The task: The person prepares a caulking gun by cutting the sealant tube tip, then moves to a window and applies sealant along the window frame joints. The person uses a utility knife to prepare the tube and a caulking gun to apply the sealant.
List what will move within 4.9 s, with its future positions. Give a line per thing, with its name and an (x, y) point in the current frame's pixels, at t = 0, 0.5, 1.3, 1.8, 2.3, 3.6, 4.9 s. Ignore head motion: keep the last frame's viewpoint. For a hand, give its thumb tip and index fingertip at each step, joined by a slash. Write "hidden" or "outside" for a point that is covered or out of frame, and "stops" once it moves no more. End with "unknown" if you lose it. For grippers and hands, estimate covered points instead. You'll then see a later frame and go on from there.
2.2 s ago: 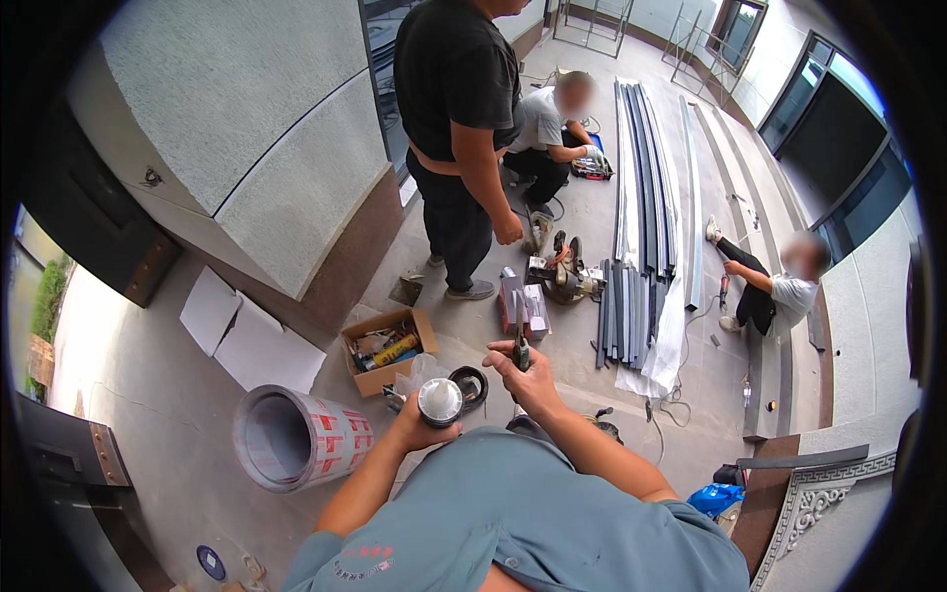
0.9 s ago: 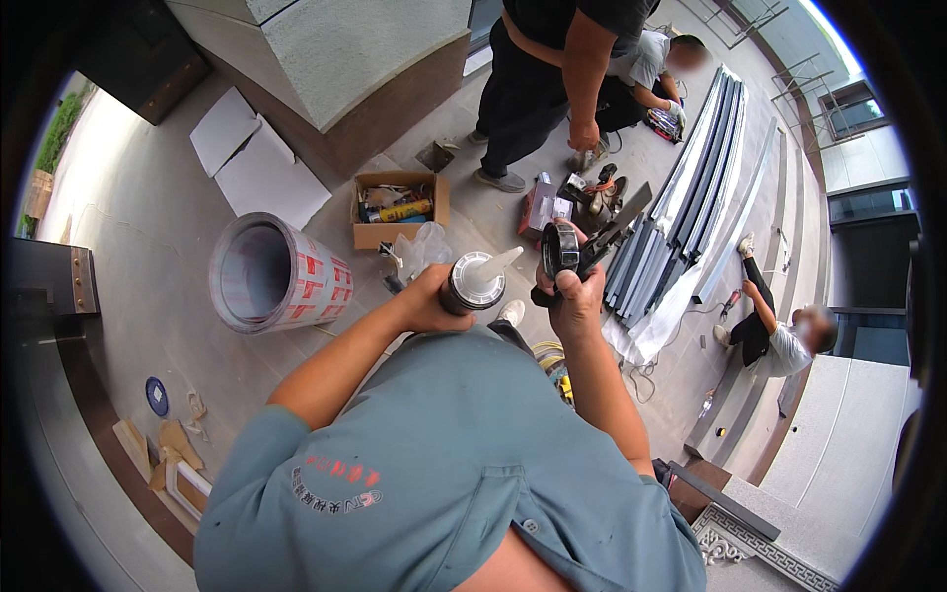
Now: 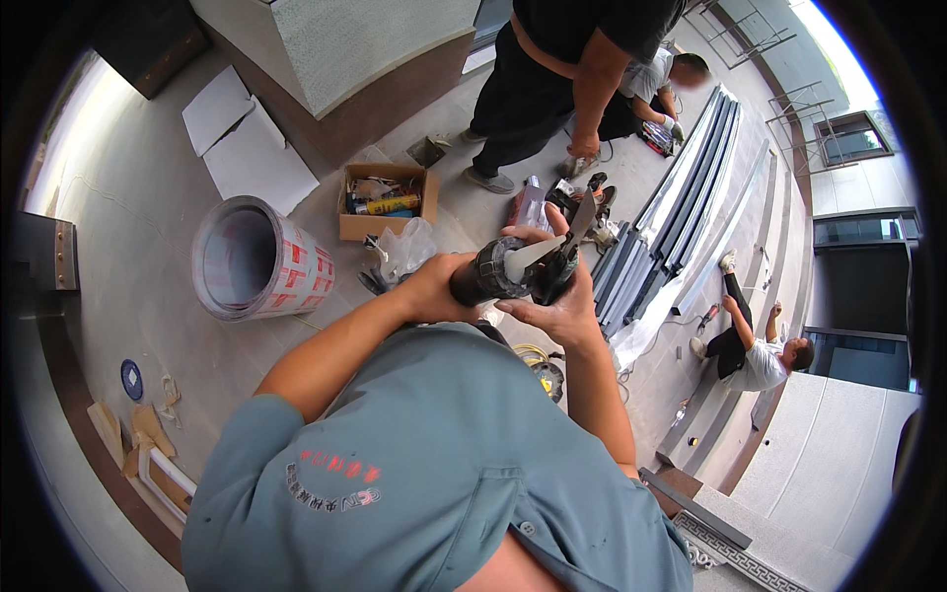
black caulking gun with white nozzle: (476, 281) (487, 281) (481, 271) (477, 271) (503, 303) (494, 282) (495, 273)
green and black utility knife: (564, 258) (590, 248) (589, 247) (580, 262) (660, 282) (623, 298) (591, 294)
black threaded ring cap: (505, 268) (532, 272) (529, 257) (531, 258) (580, 293) (565, 274) (542, 260)
left hand: (474, 313)/(490, 276) (472, 323)/(496, 293) (483, 311)/(500, 270) (479, 315)/(492, 283) (483, 357)/(539, 337) (491, 327)/(519, 289) (505, 299)/(515, 257)
right hand: (500, 314)/(543, 205) (530, 320)/(558, 191) (511, 305)/(560, 196) (511, 301)/(560, 197) (577, 363)/(606, 199) (563, 335)/(579, 201) (522, 298)/(552, 206)

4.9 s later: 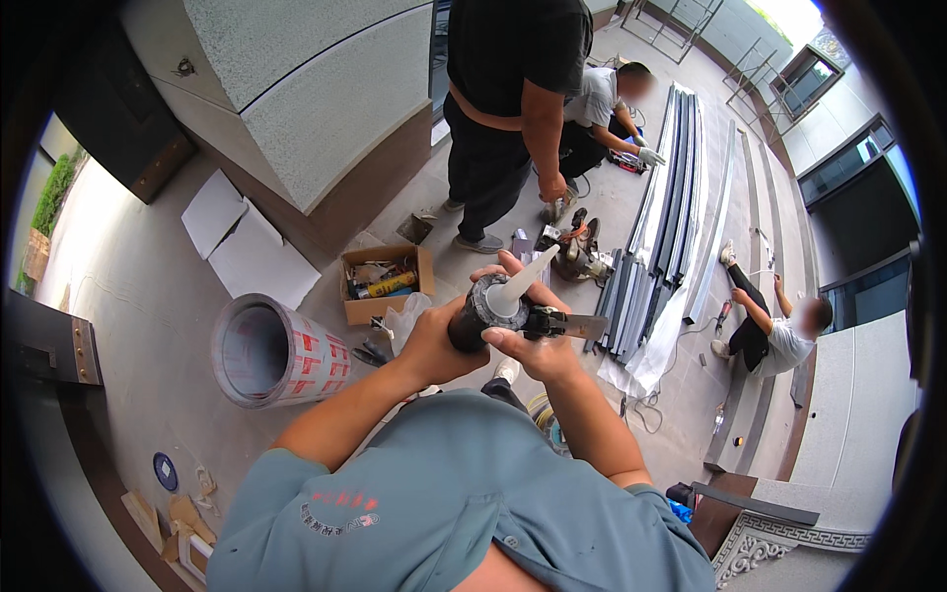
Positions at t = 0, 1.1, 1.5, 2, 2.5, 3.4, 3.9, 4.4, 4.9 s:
black caulking gun with white nozzle: (472, 326) (354, 396) (366, 411) (371, 389) (410, 364) (575, 498) (574, 518) (554, 552) (533, 552)
green and black utility knife: (550, 323) (561, 353) (548, 349) (528, 367) (527, 386) (552, 507) (549, 518) (550, 521) (557, 522)
black threaded ring cap: (499, 303) (353, 395) (366, 411) (371, 389) (411, 363) (592, 521) (598, 558) outside outside
left hand: (486, 347)/(486, 307) (370, 385)/(363, 390) (382, 400)/(366, 397) (390, 390)/(378, 378) (437, 374)/(428, 357) (604, 557)/(604, 515) outside/(638, 516) outside/(616, 585) outside/(589, 584)
right hand: (485, 341)/(499, 254) (540, 359)/(542, 358) (529, 361)/(532, 357) (513, 377)/(520, 373) (513, 393)/(514, 386) (527, 496)/(543, 488) (509, 518)/(540, 521) (504, 527)/(532, 519) (522, 529)/(539, 522)

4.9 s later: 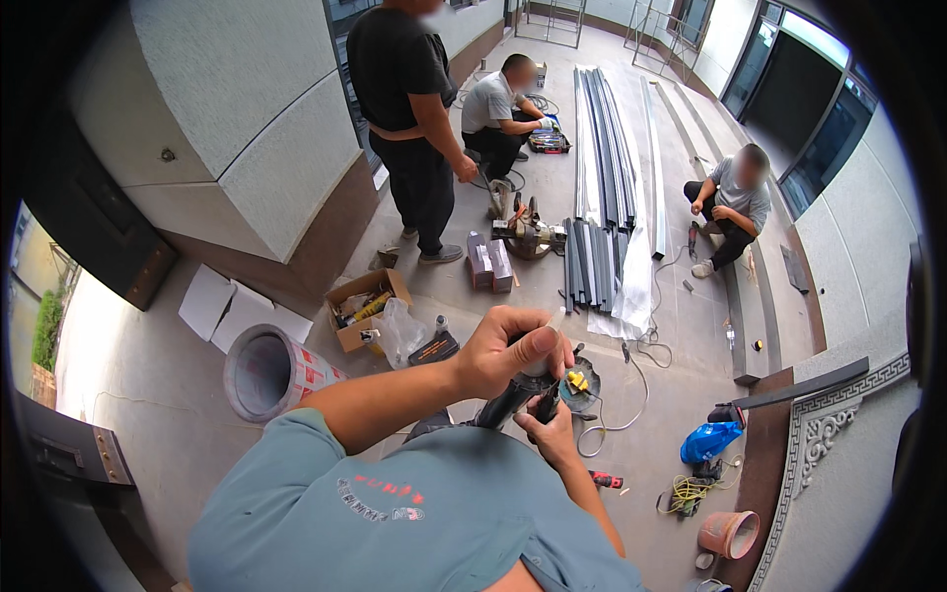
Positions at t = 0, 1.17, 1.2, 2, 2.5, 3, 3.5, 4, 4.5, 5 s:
black caulking gun with white nozzle: (507, 400) (475, 412) (474, 414) (471, 423) (469, 432) (466, 437) (474, 440) stops
green and black utility knife: (547, 401) (525, 422) (524, 423) (522, 433) (516, 448) (518, 453) (519, 449) (522, 451) (523, 446) (521, 438)
left hand: (542, 338)/(550, 371) (498, 420)/(487, 419) (497, 422)/(487, 419) (491, 435)/(484, 429) (488, 450)/(482, 438) (488, 453)/(480, 443) (490, 452)/(491, 444) (490, 448)/(490, 441) (493, 439)/(492, 441) (501, 437)/(492, 443)
right hand: (513, 417)/(531, 411) (531, 443)/(548, 404) (529, 444)/(547, 406) (523, 455)/(546, 419) (517, 469)/(543, 434) (518, 476)/(543, 441) (520, 472)/(545, 439) (523, 472)/(548, 441) (525, 467)/(549, 436) (522, 461)/(545, 434)

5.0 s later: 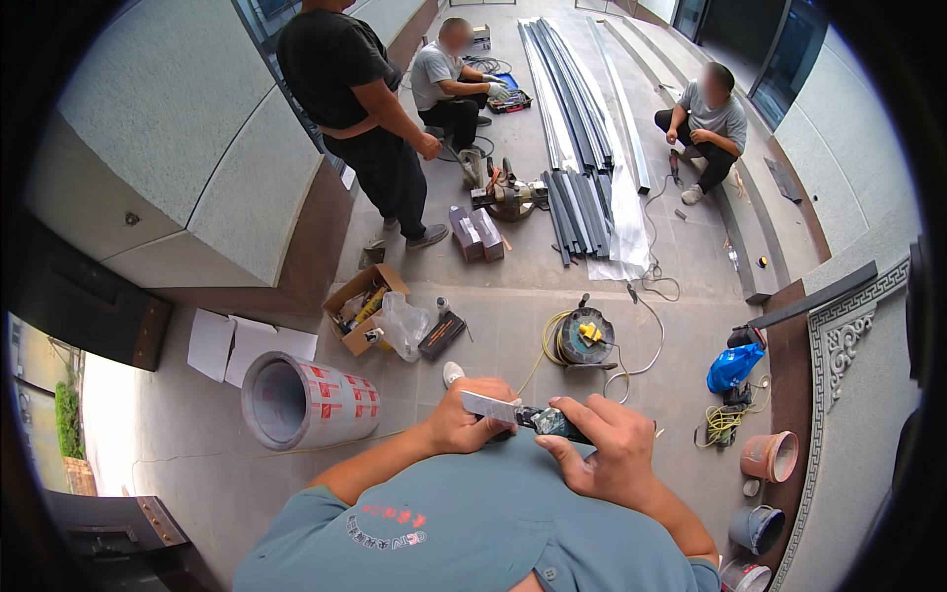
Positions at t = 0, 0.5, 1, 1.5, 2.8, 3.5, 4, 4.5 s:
black caulking gun with white nozzle: (491, 423) (487, 418) (473, 410) (465, 410) (464, 406) (420, 378) (463, 396) (453, 421)
green and black utility knife: (536, 419) (537, 416) (594, 386) (535, 417) (534, 409) (534, 365) (506, 379) (493, 407)
black threaded ring cap: hidden hidden hidden hidden hidden (415, 368) (476, 407) (474, 463)
left hand: (515, 421)/(509, 426) (509, 415)/(504, 421) (487, 405)/(486, 410) (484, 413)/(482, 413) (492, 410)/(489, 406) (387, 359)/(419, 362) (444, 405)/(479, 404) (434, 463)/(480, 456)
right hand: (542, 442)/(560, 409) (546, 438)/(562, 408) (589, 408)/(605, 382) (536, 443)/(558, 397) (518, 430)/(537, 398) (495, 389)/(520, 388) (470, 416)/(488, 392) (453, 440)/(470, 403)

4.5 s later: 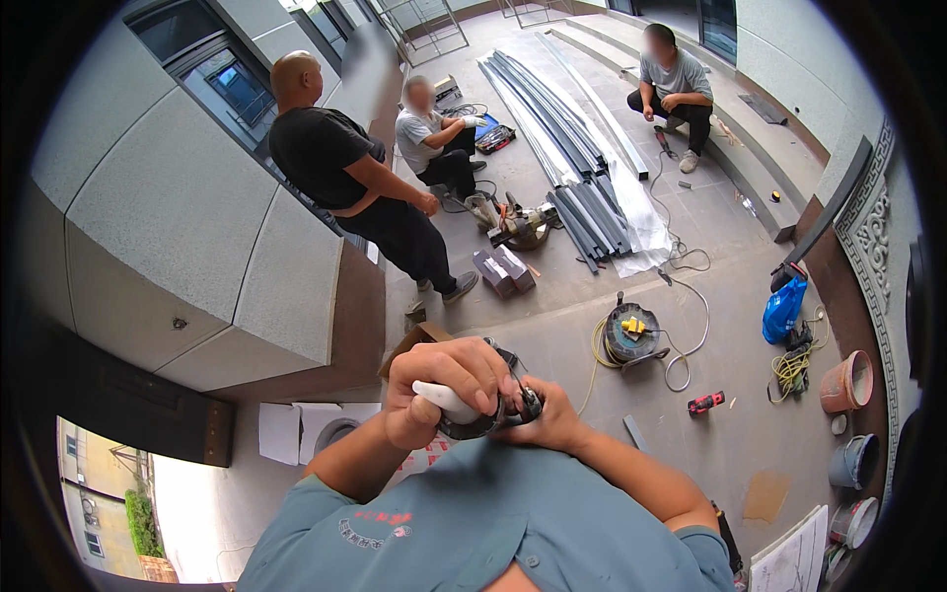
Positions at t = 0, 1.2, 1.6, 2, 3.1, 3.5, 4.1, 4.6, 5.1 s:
black caulking gun with white nozzle: (473, 406) (624, 491) (779, 469) (840, 377) (857, 238) (807, 167) (775, 99) (766, 62) (752, 39)
green and black utility knife: (525, 400) (676, 568) outside (752, 560) (855, 370) (838, 318) (819, 266) (806, 178) (814, 139)
black threaded ring cap: (468, 410) (598, 474) (777, 442) (838, 352) (851, 226) (801, 159) (769, 93) (760, 56) (749, 37)
left hand: (424, 406)/(480, 410) (586, 463)/(602, 441) (788, 419)/(787, 412) (844, 327)/(835, 334) (855, 216)/(845, 224) (802, 151)/(798, 162) (768, 85)/(764, 95) (758, 48)/(755, 57) (749, 33)/(748, 41)
right hand: (494, 438)/(504, 402) (666, 556)/(664, 568) (714, 579)/(707, 588) (748, 554)/(745, 559) (851, 377)/(850, 379) (840, 326)/(841, 329) (822, 271)/(823, 273) (805, 180)/(808, 184) (812, 138)/(814, 142)

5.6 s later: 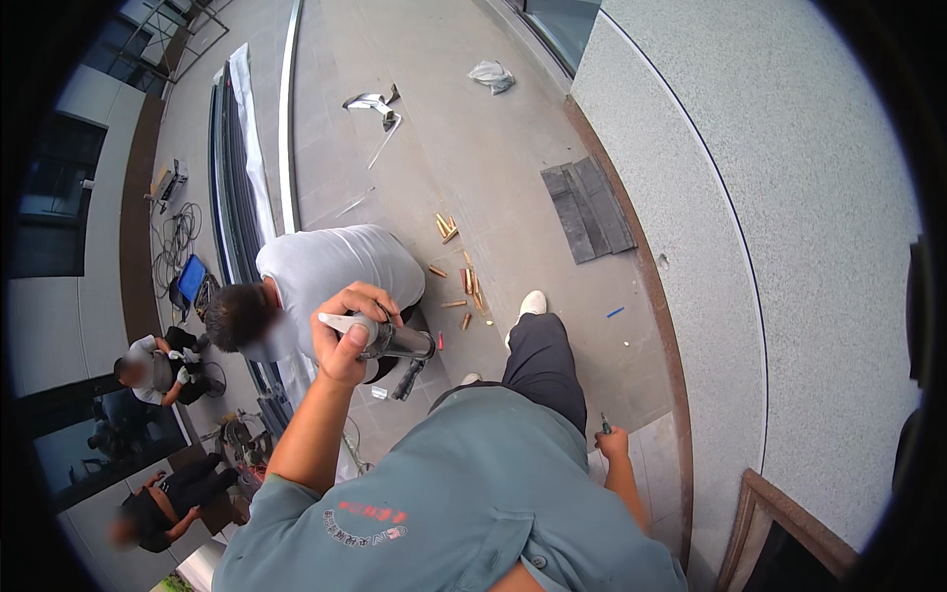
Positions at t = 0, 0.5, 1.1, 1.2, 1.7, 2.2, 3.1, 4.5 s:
black caulking gun with white nozzle: (397, 342) (307, 67) outside outside outside outside outside hidden
green and black utility knife: (605, 425) (641, 179) (549, 28) (535, 12) outside outside outside outside
black threaded ring cap: (374, 337) (282, 72) outside outside outside outside outside hidden
left hand: (359, 333)/(378, 321) (256, 63)/(298, 78) outside outside outside outside unknown
right hand: (597, 436)/(600, 439) (640, 190)/(644, 191) (556, 56)/(551, 51) (537, 36)/(533, 31) outside outside outside outside

